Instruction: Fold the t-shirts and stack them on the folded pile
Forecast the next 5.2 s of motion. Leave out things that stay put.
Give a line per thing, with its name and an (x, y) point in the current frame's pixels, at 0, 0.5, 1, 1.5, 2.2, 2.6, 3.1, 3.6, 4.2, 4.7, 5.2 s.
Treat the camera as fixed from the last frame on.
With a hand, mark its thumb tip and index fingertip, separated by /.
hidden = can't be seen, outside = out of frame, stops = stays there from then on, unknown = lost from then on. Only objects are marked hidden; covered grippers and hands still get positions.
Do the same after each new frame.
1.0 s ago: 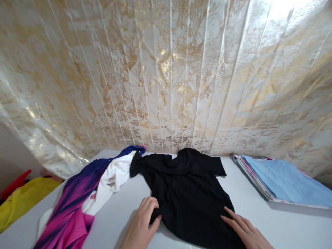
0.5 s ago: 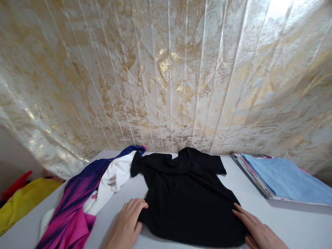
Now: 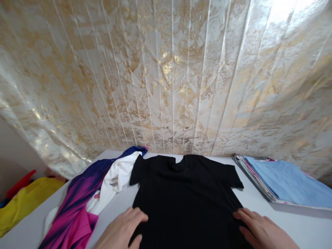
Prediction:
black t-shirt: (186, 196) (184, 198) (182, 203) (182, 203) (182, 203) (182, 203) (182, 203) (182, 203) (182, 203) (181, 198) (178, 198)

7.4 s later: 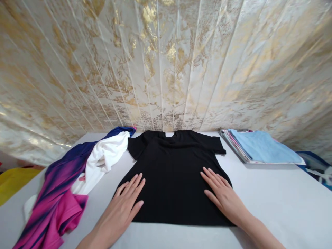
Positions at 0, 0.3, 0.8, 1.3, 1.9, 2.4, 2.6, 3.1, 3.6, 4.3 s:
black t-shirt: (175, 173) (175, 173) (173, 175) (172, 183) (173, 176) (171, 166) (170, 169) stops
left hand: (141, 201)/(146, 181) (144, 201)/(148, 181) (160, 192)/(164, 174) unknown
right hand: (206, 189)/(202, 172) (200, 181)/(199, 166) (194, 176)/(194, 162) (198, 220)/(196, 193) (191, 169)/(190, 157) (190, 134)/(189, 133) (188, 136)/(188, 136) (191, 136)/(189, 134) (179, 156)/(178, 147) (199, 157)/(202, 147)

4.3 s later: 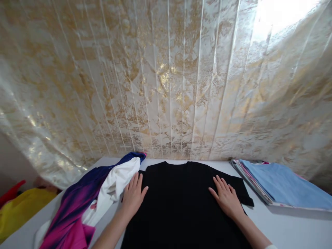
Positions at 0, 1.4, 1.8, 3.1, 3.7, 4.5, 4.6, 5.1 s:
black t-shirt: (179, 206) (182, 194) (184, 188) (184, 199) (182, 200) (188, 224) stops
left hand: (146, 188)/(143, 177) (116, 172)/(115, 167) (155, 145)/(155, 138) (178, 169)/(178, 166) (175, 174)/(176, 167) (156, 197)/(157, 185) (158, 201)/(161, 189) outside/(167, 233)
right hand: (210, 190)/(213, 178) (263, 182)/(240, 164) (227, 157)/(222, 154) (187, 175)/(186, 169) (184, 170)/(183, 165) (217, 211)/(217, 195) (208, 241)/(201, 213) outside/(173, 237)

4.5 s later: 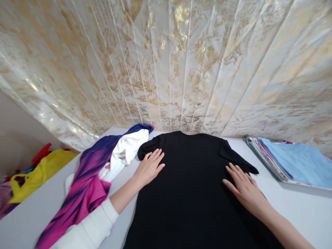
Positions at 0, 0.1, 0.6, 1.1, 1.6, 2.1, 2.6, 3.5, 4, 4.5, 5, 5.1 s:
black t-shirt: (192, 187) (192, 187) (192, 187) (195, 190) (195, 188) (194, 187) (195, 187) (195, 191) (196, 192) stops
left hand: (164, 165)/(165, 156) (166, 169)/(169, 159) (168, 214)/(176, 196) outside outside (173, 238)/(180, 233) (165, 228)/(178, 217) outside outside outside outside outside
right hand: (224, 182)/(226, 169) (213, 204)/(208, 182) (188, 220)/(180, 198) (186, 217)/(184, 223) (189, 203)/(187, 208) (191, 192)/(187, 196) (205, 216)/(192, 212) (212, 208)/(213, 214) (205, 196)/(206, 201) (227, 214)/(217, 202) (232, 218)/(221, 198) (232, 206)/(222, 188)

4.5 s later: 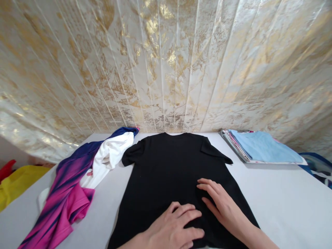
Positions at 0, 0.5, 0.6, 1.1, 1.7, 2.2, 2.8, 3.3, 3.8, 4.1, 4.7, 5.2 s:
black t-shirt: (178, 183) (178, 181) (178, 181) (178, 181) (178, 181) (178, 181) (178, 181) (178, 181) (178, 181) (178, 181) (178, 181) (175, 168)
left hand: (196, 244)/(204, 233) outside/(219, 240) outside/(222, 246) (173, 237)/(183, 232) (171, 245)/(187, 236) (153, 197)/(155, 179) (144, 207)/(147, 186) (169, 205)/(172, 181) (173, 187)/(175, 170) (165, 146)/(164, 140) (201, 190)/(201, 176) (193, 191)/(197, 180)
right hand: (204, 195)/(196, 186) (209, 198)/(200, 183) (209, 188)/(201, 174) (209, 212)/(199, 189) (167, 182)/(161, 169) (198, 177)/(198, 164) (212, 202)/(211, 180) (201, 222)/(194, 191) (195, 146)/(194, 144) (199, 143)/(201, 138) (196, 150)/(193, 145) (189, 144)/(189, 138)

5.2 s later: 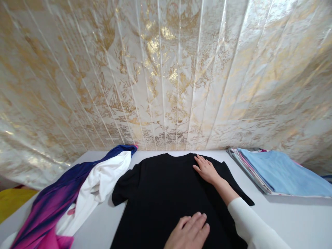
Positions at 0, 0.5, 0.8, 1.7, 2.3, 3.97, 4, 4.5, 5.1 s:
black t-shirt: (178, 201) (186, 193) (183, 195) (183, 204) (183, 204) (182, 202) (183, 201) (197, 196) (195, 193)
left hand: (203, 240)/(208, 221) (180, 166)/(180, 162) (177, 174)/(174, 163) (164, 160)/(160, 153) (157, 187)/(155, 174) unknown
right hand: (194, 165)/(194, 157) (201, 167)/(202, 160) (200, 164)/(201, 156) (201, 162)/(200, 155) (219, 198)/(218, 181) (121, 190)/(117, 184) (122, 188)/(117, 181) (179, 170)/(178, 161) (186, 169)/(184, 166)

